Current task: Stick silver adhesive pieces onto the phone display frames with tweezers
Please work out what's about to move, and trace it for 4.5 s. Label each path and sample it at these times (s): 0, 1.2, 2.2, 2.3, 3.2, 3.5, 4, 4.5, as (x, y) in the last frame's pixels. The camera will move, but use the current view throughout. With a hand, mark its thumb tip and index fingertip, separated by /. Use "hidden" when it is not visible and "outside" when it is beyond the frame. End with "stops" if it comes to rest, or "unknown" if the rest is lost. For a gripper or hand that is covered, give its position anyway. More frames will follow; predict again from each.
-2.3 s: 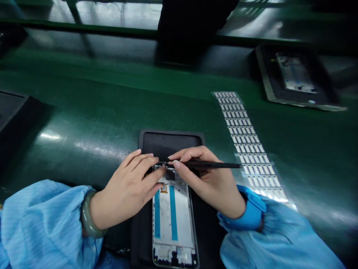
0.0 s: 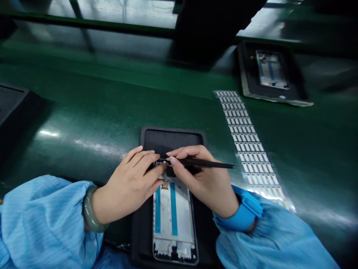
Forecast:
black tweezers: (199, 163) (199, 168) (198, 163) (200, 161) (204, 158) (200, 158) (197, 156) (197, 167)
left hand: (160, 178)/(167, 165) (165, 185)/(166, 167) (162, 181)/(166, 166) (162, 182)/(167, 166) (162, 181)/(167, 166) (161, 181)/(167, 165) (163, 182)/(167, 168) (162, 182)/(163, 174)
right hand: (172, 159)/(176, 156) (171, 162)/(175, 159) (174, 158)/(178, 157) (175, 158)/(178, 156) (177, 156)/(184, 154) (174, 155)/(179, 155) (172, 156)/(177, 154) (175, 160)/(176, 162)

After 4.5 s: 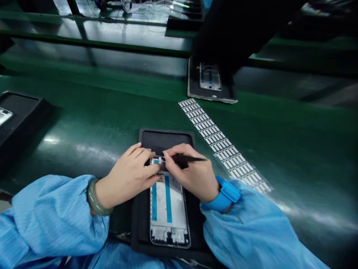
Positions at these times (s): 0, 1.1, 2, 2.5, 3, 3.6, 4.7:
black tweezers: (185, 158) outside outside (314, 222) outside (336, 218) (228, 164)
black tray with phone display frame: (168, 194) (111, 86) (106, 62) stops
black tray with phone display frame: (211, 79) (211, 79) (211, 79) (211, 79) (211, 79) (211, 79) (195, 204)
sheet of silver adhesive pieces: (220, 144) (220, 144) (247, 161) (253, 161) (255, 157) stops
small silver adhesive piece: hidden hidden hidden hidden hidden (258, 190) (184, 157)
left hand: (158, 174)/(158, 168) (116, 98)/(114, 101) (250, 190)/(251, 182) (252, 239)/(249, 221) (260, 196)/(259, 186) (174, 90)/(176, 91) outside/(186, 252)
right hand: (168, 154)/(168, 156) (315, 182)/(321, 184) (327, 202)/(335, 208) (278, 207)/(280, 207) (353, 208)/(341, 208) (300, 198)/(287, 194) (207, 159)/(211, 158)

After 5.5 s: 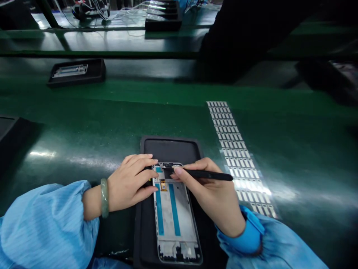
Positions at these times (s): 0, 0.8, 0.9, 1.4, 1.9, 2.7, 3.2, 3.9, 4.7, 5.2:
black tweezers: (199, 174) (198, 175) (199, 175) (207, 174) (195, 162) (193, 164) (200, 162) (195, 163) stops
left hand: (155, 185)/(159, 178) (158, 184)/(161, 176) (158, 184)/(161, 174) stops
right hand: (178, 169)/(183, 172) (176, 170)/(183, 173) (176, 171)/(183, 173) (185, 167)/(192, 167) (175, 163)/(180, 158) (174, 164)/(179, 159) (178, 161)/(185, 157) (177, 163)/(181, 161) stops

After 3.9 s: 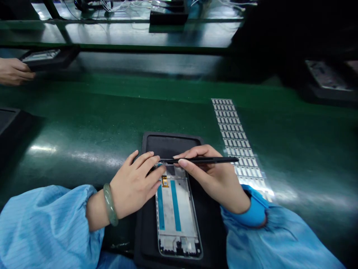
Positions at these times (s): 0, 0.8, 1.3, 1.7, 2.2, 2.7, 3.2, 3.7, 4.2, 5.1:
black tweezers: (200, 160) (201, 161) (200, 161) (200, 161) (198, 163) (194, 173) (204, 161) (197, 164) (192, 163) (193, 162)
right hand: (181, 160)/(185, 158) (180, 162)/(186, 158) (178, 161)/(184, 159) (178, 162)/(182, 158) (177, 162)/(180, 158) (174, 170)/(174, 168) (181, 159)/(190, 155) (175, 163)/(180, 159) (172, 161)/(175, 158) (175, 160)/(175, 159)

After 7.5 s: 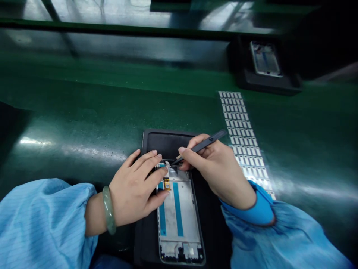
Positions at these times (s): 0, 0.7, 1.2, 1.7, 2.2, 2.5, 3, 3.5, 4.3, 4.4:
black tweezers: (198, 148) (206, 152) (234, 171) (223, 213) (219, 214) (228, 192) (203, 174) (204, 192) (206, 186) (207, 182)
small silver adhesive piece: (168, 164) (168, 167) (166, 172) (164, 169) (164, 170) (165, 171) (166, 169) hidden hidden hidden
left hand: (167, 189)/(168, 171) (165, 176)/(166, 170) (160, 170)/(164, 172) (159, 173)/(163, 174) (159, 172)/(163, 175) (159, 173)/(162, 178) (161, 180)/(165, 182) stops
right hand: (178, 147)/(190, 149) (183, 151)/(194, 152) (195, 167)/(211, 166) (180, 188)/(187, 199) (178, 188)/(182, 197) (184, 176)/(195, 178) (176, 168)/(180, 169) (177, 179)/(174, 177) (179, 175)/(179, 175) (178, 173)/(180, 172)

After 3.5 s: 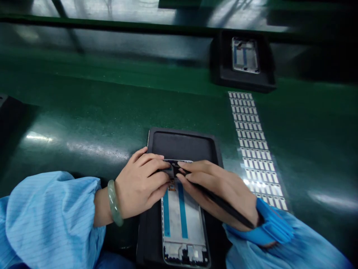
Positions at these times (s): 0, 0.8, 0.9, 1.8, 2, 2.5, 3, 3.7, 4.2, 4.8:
black tweezers: (213, 196) (215, 190) (216, 185) (216, 174) (217, 174) (216, 171) (214, 165) (229, 169) (222, 178) (239, 177)
small silver adhesive piece: hidden hidden hidden hidden hidden hidden hidden (172, 172) (172, 172) (178, 177)
left hand: (167, 180)/(170, 182) (168, 181)/(170, 181) (169, 181)/(171, 181) (169, 181)/(170, 182) (169, 181)/(170, 182) (170, 181)/(171, 183) (169, 181)/(170, 183) (167, 178)/(169, 180) (164, 178)/(168, 179) (167, 187)/(171, 176)
right hand: (183, 181)/(181, 178) (185, 177)/(186, 177) (185, 175)/(188, 174) (184, 168)/(191, 167) (185, 168)/(192, 167) (185, 167)/(190, 164) (185, 162)/(191, 156) (194, 168)/(205, 164) (185, 177)/(194, 173) (201, 170)/(215, 172)

